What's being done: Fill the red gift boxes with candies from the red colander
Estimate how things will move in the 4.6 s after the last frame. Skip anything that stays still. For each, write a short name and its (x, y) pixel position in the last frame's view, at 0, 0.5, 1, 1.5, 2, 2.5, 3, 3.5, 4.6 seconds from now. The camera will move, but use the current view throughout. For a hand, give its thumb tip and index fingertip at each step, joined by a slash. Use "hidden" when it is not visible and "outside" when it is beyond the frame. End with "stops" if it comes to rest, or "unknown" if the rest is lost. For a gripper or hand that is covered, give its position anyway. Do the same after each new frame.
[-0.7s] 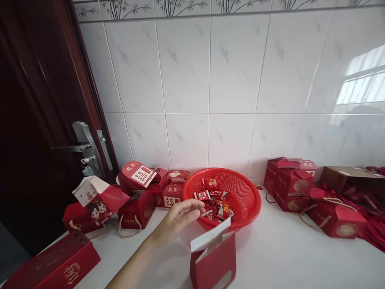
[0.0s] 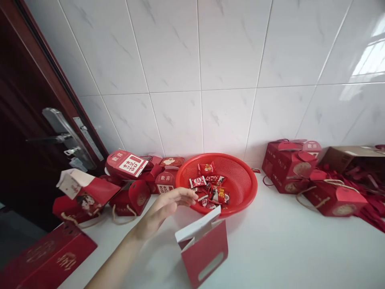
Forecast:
red gift box with window and white flap: (204, 250) (204, 250) (204, 250) (218, 250) (217, 262) (214, 267) stops
handful of wrapped candies: (214, 195) (214, 195) (214, 195) (214, 195) (214, 195) (214, 195) (219, 199) (223, 199) (218, 182)
left hand: (177, 203)/(195, 197) (201, 216)/(205, 206) (206, 214)/(211, 210) (209, 216)/(217, 218) (209, 224)/(215, 214) (210, 206)/(210, 198) (212, 212)/(217, 195) (219, 215)/(219, 201) (221, 190)/(218, 183)

